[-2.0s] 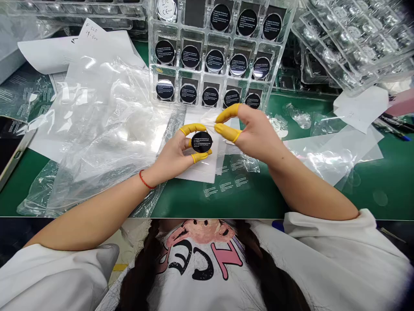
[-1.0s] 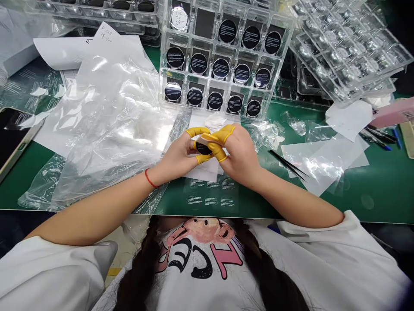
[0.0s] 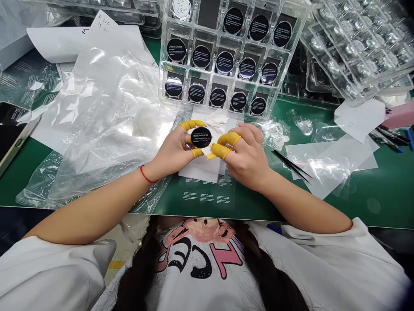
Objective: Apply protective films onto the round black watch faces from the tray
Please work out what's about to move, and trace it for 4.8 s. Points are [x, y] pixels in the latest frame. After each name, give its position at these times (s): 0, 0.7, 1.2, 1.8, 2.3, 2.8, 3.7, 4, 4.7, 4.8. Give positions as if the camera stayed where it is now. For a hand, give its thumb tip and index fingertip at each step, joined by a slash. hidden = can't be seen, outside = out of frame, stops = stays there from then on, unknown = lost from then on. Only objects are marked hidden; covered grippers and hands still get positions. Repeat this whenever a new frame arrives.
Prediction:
round black watch face: [201, 137] [203, 136] [205, 138] [207, 107] [208, 62] [208, 13] stops
round black watch face: [181, 8] [181, 8] [181, 8] [181, 8] [181, 8] [190, 66] [208, 152] [204, 143] [201, 139] [200, 138]
small scraper card with yellow edge: [210, 152] [236, 131] [240, 132] stops
small white wiping cloth: [215, 124] [215, 124] [215, 124] [215, 124] [215, 124] [215, 124] [215, 124] [216, 120] [195, 150] [196, 139]
left hand: [214, 156]/[203, 128] [214, 152]/[207, 126] [214, 157]/[205, 128] [211, 145]/[198, 113] [208, 147]/[207, 125] [177, 110]/[198, 112] [216, 165]/[214, 137] [216, 155]/[205, 132] [212, 155]/[204, 129] [212, 154]/[204, 128]
right hand: [221, 148]/[209, 152] [233, 125]/[227, 127] [205, 152]/[203, 144] [203, 98]/[202, 96] outside [195, 74]/[190, 63] [263, 125]/[260, 125] [216, 121]/[213, 123] [204, 151]/[196, 151] [202, 145]/[196, 143]

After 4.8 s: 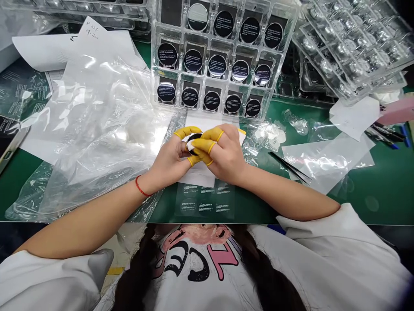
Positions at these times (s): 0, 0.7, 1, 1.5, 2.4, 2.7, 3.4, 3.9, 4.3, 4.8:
round black watch face: [195, 143] [197, 143] [199, 147] [195, 145] [196, 144] [192, 139] [188, 134] [187, 139] [191, 142] [190, 141]
small white wiping cloth: [191, 145] [213, 133] [208, 127] [198, 140] [199, 136] [198, 144] [201, 141] hidden hidden hidden
left hand: [207, 160]/[198, 133] [213, 158]/[197, 134] [212, 160]/[199, 136] [208, 159]/[196, 133] [209, 157]/[196, 131] [208, 157]/[192, 128] [204, 151]/[186, 123] [202, 154]/[187, 128] [204, 156]/[190, 130] [204, 157]/[190, 130]
right hand: [197, 150]/[191, 148] [217, 124]/[210, 119] [211, 128]/[203, 130] [204, 150]/[198, 146] [206, 141]/[201, 141] [204, 149]/[198, 148] [211, 141]/[203, 140] [212, 128]/[213, 134] [206, 145]/[205, 148] [205, 148]/[205, 149]

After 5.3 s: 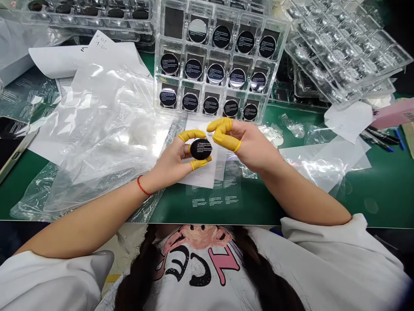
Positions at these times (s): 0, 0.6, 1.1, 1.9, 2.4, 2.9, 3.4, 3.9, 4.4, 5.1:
small scraper card with yellow edge: hidden hidden hidden hidden [233, 137] [203, 144] [205, 132] [200, 161] [199, 152] [199, 142]
right hand: [210, 136]/[218, 142] [202, 143]/[209, 144] [206, 141]/[210, 144] [205, 141]/[209, 145] [227, 141]/[236, 134] [206, 148]/[204, 146] [208, 132]/[200, 132] [213, 158]/[201, 158] [208, 155]/[204, 150] [208, 143]/[204, 142]

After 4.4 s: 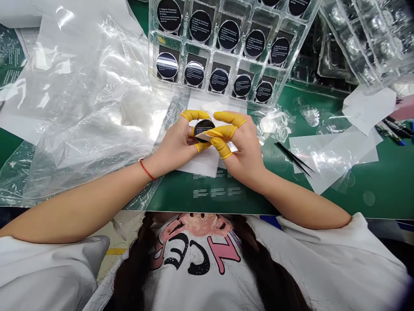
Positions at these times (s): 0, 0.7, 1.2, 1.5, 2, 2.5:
round black watch face: [204, 130] [203, 133] [205, 131] [203, 128] outside outside
small scraper card with yellow edge: [204, 136] [205, 124] [208, 113] [240, 120] [244, 118] [244, 118]
left hand: [214, 146]/[206, 120] [212, 147]/[206, 122] [214, 147]/[207, 119] [214, 144]/[204, 117] [209, 132]/[197, 107] [208, 128]/[195, 106]
right hand: [214, 140]/[209, 134] [215, 127]/[209, 125] [213, 114]/[207, 112] [239, 112]/[241, 107] outside [338, 13]/outside

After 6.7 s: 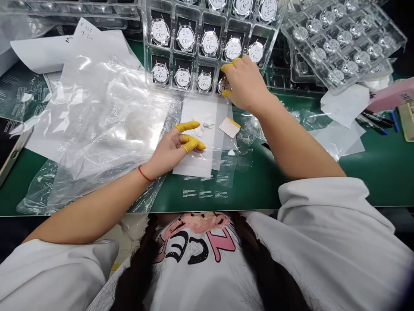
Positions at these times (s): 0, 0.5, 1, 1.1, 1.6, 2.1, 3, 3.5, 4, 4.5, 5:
round black watch face: [224, 85] [207, 125] [198, 143] [198, 143] [196, 143] [196, 145] [191, 143] [192, 139] [193, 140] stops
small white wiping cloth: [206, 126] [206, 126] [206, 126] [206, 126] [206, 126] [206, 126] [206, 126] [203, 116] [195, 146] [200, 150] [197, 131]
left hand: [200, 141]/[198, 126] [195, 130]/[204, 137] [207, 158]/[200, 122] [208, 159]/[204, 127] [208, 157]/[199, 130] [205, 157]/[197, 132] [204, 155]/[196, 130] [208, 153]/[197, 128] [206, 155]/[200, 131] [208, 158]/[201, 131] [208, 154]/[200, 131]
right hand: [215, 95]/[218, 90] [207, 123]/[206, 117] [200, 137]/[200, 133] [200, 139]/[198, 137] [200, 138]/[202, 138] [219, 122]/[223, 126] [258, 108]/[265, 112] [203, 118]/[198, 118] [198, 149]/[195, 145] [202, 155]/[202, 148] [206, 134]/[193, 130]

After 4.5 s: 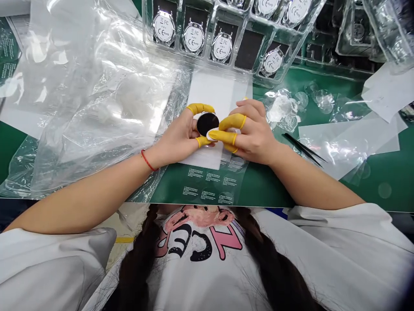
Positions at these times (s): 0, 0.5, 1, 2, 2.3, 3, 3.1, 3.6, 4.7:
round black watch face: [208, 124] [208, 124] [205, 120] [180, 91] [187, 96] [201, 105] [205, 111] [208, 114] [208, 115]
small white wiping cloth: [212, 136] [210, 111] [210, 132] [223, 109] [223, 109] [223, 109] hidden hidden hidden
clear protective film with white text: hidden hidden hidden hidden hidden [241, 70] [214, 106] [209, 116] [208, 116]
left hand: [220, 146]/[213, 113] [220, 142]/[212, 112] [216, 140]/[208, 110] [201, 117]/[174, 60] [208, 122]/[185, 71] [213, 128]/[201, 87] [217, 133]/[206, 93] [220, 138]/[210, 98] [218, 139]/[211, 99]
right hand: [214, 142]/[212, 134] [220, 116]/[204, 111] [218, 140]/[209, 138] [242, 113]/[241, 87] [246, 110]/[242, 86] [258, 76]/[259, 93] [233, 77]/[236, 100] [207, 98]/[213, 110] [212, 104]/[217, 107]

